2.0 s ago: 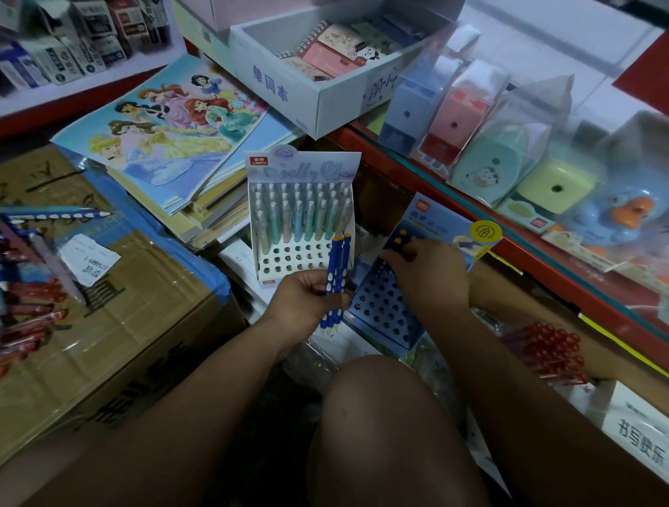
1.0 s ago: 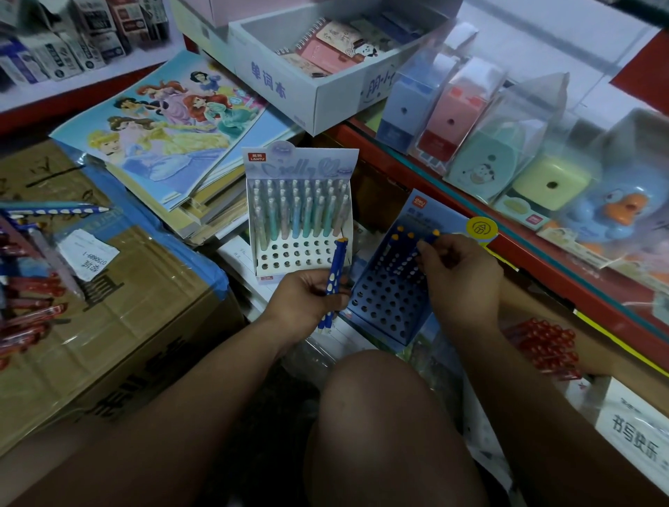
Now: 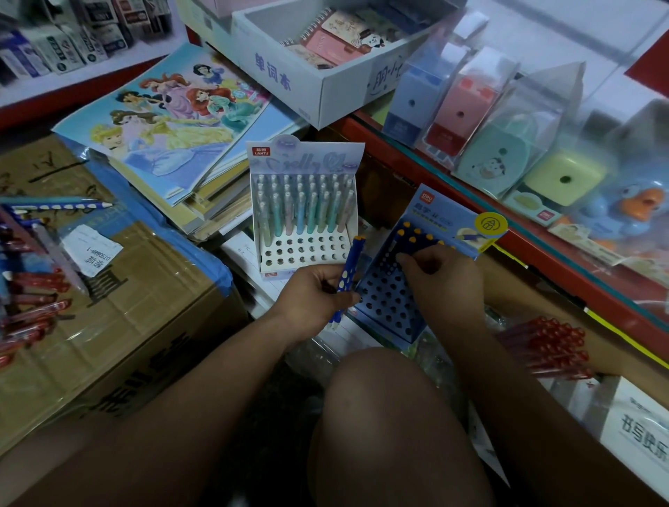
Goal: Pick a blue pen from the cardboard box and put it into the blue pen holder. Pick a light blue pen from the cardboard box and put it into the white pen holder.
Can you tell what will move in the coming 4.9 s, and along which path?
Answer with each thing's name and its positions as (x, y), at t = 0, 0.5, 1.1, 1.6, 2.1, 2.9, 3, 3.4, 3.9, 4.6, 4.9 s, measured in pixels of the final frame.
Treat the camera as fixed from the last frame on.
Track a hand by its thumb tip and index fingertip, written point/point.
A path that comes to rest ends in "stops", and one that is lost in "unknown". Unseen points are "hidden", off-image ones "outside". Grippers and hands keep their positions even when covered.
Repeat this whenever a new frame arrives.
blue dotted pen: hidden (355, 273) (347, 276) (352, 271) (360, 275) (440, 269) (436, 267) (431, 267) (423, 268) hidden hidden
left hand: (354, 299)/(359, 278) (360, 299)/(368, 279) (350, 301)/(335, 296) (348, 302)/(340, 299) (360, 299)/(361, 292) (370, 311)/(374, 280) (367, 308)/(371, 279) (363, 303)/(368, 280) (361, 302)/(367, 282) (237, 270)/(237, 267) (12, 330)/(12, 337)
right hand: (402, 253)/(408, 262) (424, 240)/(424, 247) (427, 248)/(432, 245) (424, 245)/(423, 244) (409, 253)/(414, 269) (446, 256)/(448, 247) (439, 258)/(446, 245) (437, 257)/(439, 252) (425, 258)/(428, 269) (293, 268)/(290, 259) (91, 318)/(92, 302)

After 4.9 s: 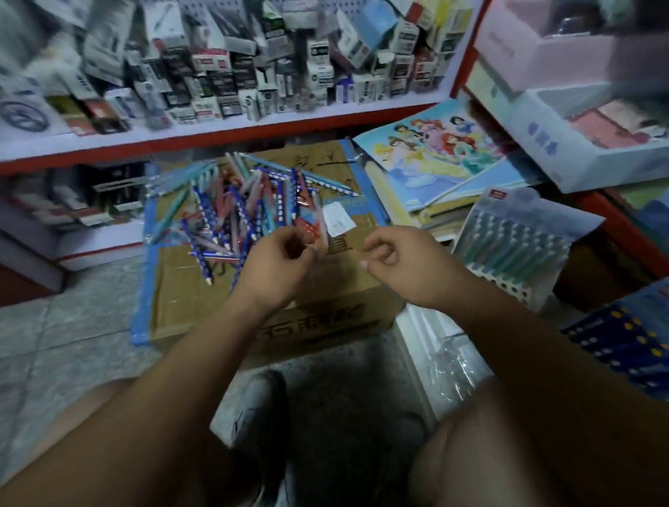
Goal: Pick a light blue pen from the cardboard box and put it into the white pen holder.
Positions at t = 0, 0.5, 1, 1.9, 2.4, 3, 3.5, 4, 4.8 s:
pale pink pen: (320, 221) (320, 221) (319, 199) (223, 231) (227, 230) (215, 236) (212, 238) (215, 241) hidden
light blue pen: hidden hidden hidden (283, 197) (284, 196) (215, 226) (215, 234) (219, 237) hidden
teal pen: hidden hidden hidden (246, 203) (246, 203) (246, 203) (255, 209) (259, 208) (219, 225)
left hand: (318, 247)/(313, 251) (250, 254)/(248, 259) (256, 235)/(260, 231) (225, 225)/(233, 223) (227, 225)/(236, 223) (219, 234)/(230, 235) (216, 239)/(225, 237) (218, 241)/(227, 239) (234, 238)/(235, 236)
right hand: (361, 260)/(363, 251) (320, 232)/(329, 226) (324, 221)/(326, 216) (279, 219)/(291, 218) (290, 214)/(294, 208) (232, 258)/(229, 250) (259, 225)/(270, 217) (274, 223)/(280, 218) (239, 254)/(237, 246)

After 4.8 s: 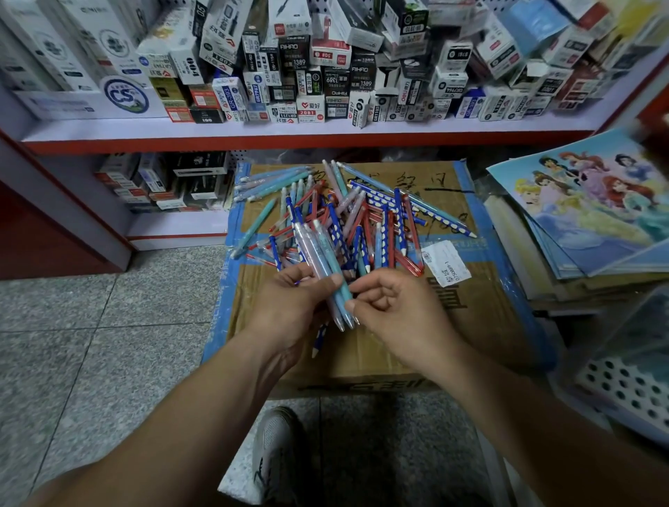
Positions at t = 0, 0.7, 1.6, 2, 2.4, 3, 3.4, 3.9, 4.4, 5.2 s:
light blue pen: (377, 247) (377, 256) (323, 264) hidden hidden hidden hidden hidden hidden hidden
bunch of pastel pens: (324, 274) (318, 273) (313, 273) (306, 273) (304, 273) (317, 279) (324, 276) (384, 282) (558, 330) (600, 337)
teal pen: hidden hidden hidden (359, 264) (361, 265) (374, 251) (380, 250) (443, 241) outside outside
left hand: (339, 281)/(335, 274) (331, 283)/(331, 270) (331, 280)/(331, 273) (322, 282)/(322, 273) (318, 279)/(316, 274) (333, 285)/(330, 278) (341, 283)/(338, 274) (400, 291)/(398, 280) (583, 350)/(578, 338) (628, 358)/(607, 341)
right hand: (344, 304)/(344, 294) (366, 289)/(380, 273) (340, 304)/(337, 294) (356, 276)/(362, 272) (359, 278)/(369, 270) (389, 270)/(391, 268) (403, 260)/(404, 255) (467, 266)/(468, 266) outside outside

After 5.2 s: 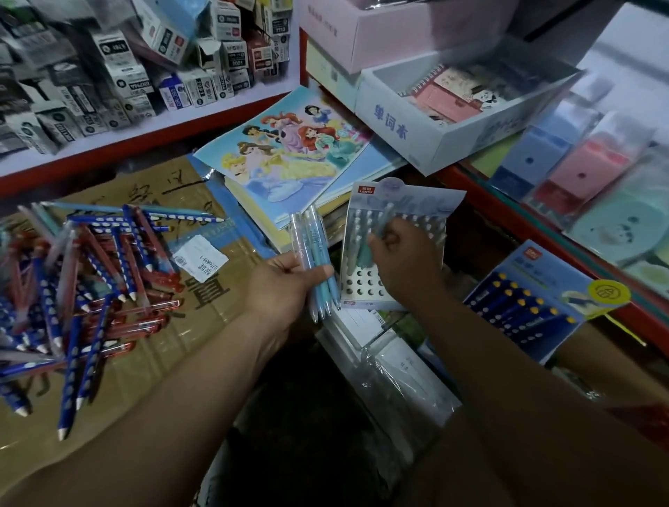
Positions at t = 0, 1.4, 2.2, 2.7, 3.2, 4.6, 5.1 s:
bunch of pastel pens: (315, 263) (341, 274) (333, 272) (346, 277) (332, 275) hidden hidden
teal pen: (374, 236) hidden (365, 255) (365, 255) (365, 255) hidden hidden
light blue pen: hidden (356, 268) (377, 258) (377, 257) (378, 256) hidden hidden
teal pen: hidden hidden hidden (353, 276) (397, 250) hidden (393, 257)
light blue pen: hidden hidden hidden hidden hidden (375, 258) (410, 254)
left hand: (332, 271)/(324, 263) (354, 293)/(351, 272) (348, 286)/(345, 278) (361, 293)/(363, 277) (350, 287)/(350, 281) (360, 286)/(363, 277) (354, 287)/(351, 277)
right hand: (371, 234)/(381, 247) (359, 240)/(362, 240) (378, 249)/(380, 250) (360, 243)/(359, 249) (407, 226)/(408, 225) (387, 242)/(388, 239) (421, 234)/(426, 233)

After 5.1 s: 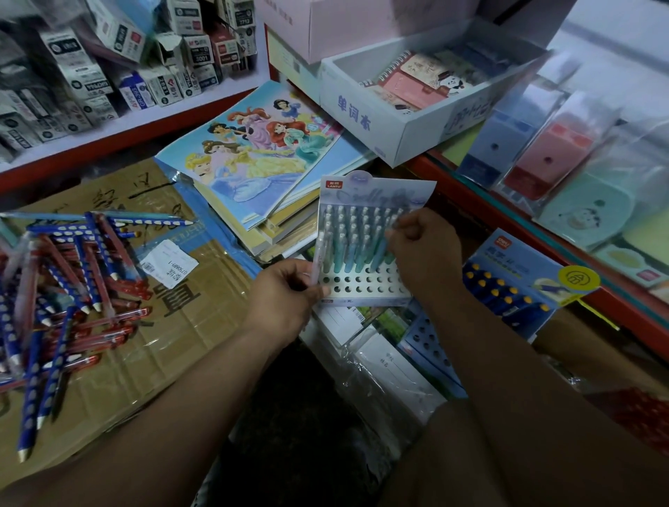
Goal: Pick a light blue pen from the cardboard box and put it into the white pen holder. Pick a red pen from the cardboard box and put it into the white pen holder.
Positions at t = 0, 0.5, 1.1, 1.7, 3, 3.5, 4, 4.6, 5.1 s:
pale pink pen: (320, 259) (326, 260) (368, 250) (391, 250) hidden hidden hidden hidden hidden
red pen: hidden hidden hidden hidden hidden (105, 322) (101, 318) (47, 349) outside
left hand: (326, 285)/(322, 276) (327, 285)/(326, 277) (342, 285)/(333, 261) (342, 298)/(327, 259) (60, 337)/(57, 345) (9, 396)/(8, 395) (40, 391)/(28, 376) (63, 384)/(78, 366) outside/(9, 380)
right hand: (392, 228)/(397, 227) (377, 246)/(379, 248) (384, 231)/(385, 246) (399, 240)/(395, 247) (181, 304)/(176, 300) (145, 317)/(134, 306) (144, 304)/(145, 299) (39, 306)/(38, 298) (127, 336)/(120, 325)

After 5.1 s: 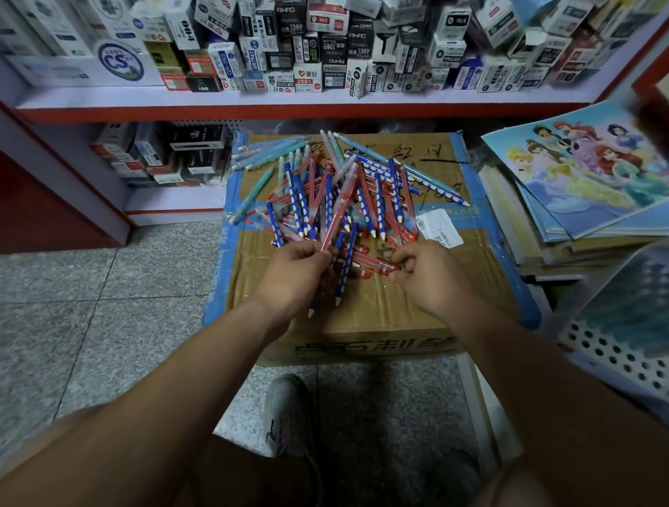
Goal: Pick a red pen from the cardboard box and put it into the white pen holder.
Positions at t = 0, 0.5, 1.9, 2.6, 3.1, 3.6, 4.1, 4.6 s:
red pen: (333, 227) (346, 238) hidden hidden hidden hidden hidden hidden
red pen: (374, 261) (390, 252) hidden hidden hidden hidden hidden hidden
red pen: hidden hidden (370, 269) (419, 261) (379, 273) hidden hidden hidden
bunch of red pens: hidden hidden (342, 251) (360, 257) (369, 273) (347, 247) (347, 230) (350, 224)
red pen: hidden hidden hidden hidden hidden (392, 220) (370, 202) (358, 227)
left hand: (325, 253)/(339, 258) (339, 264)/(351, 265) (344, 262)/(353, 260) (359, 282)/(370, 277) (373, 303)/(376, 288) (357, 281)/(361, 273) (363, 259)/(368, 254) (368, 258)/(374, 251)
right hand: (392, 271)/(390, 259) (423, 257)/(421, 255) (387, 280)/(392, 279) (454, 209)/(447, 199) (394, 224)/(392, 217) (398, 246)/(408, 253) (390, 237)/(390, 244) (362, 275)/(368, 278)

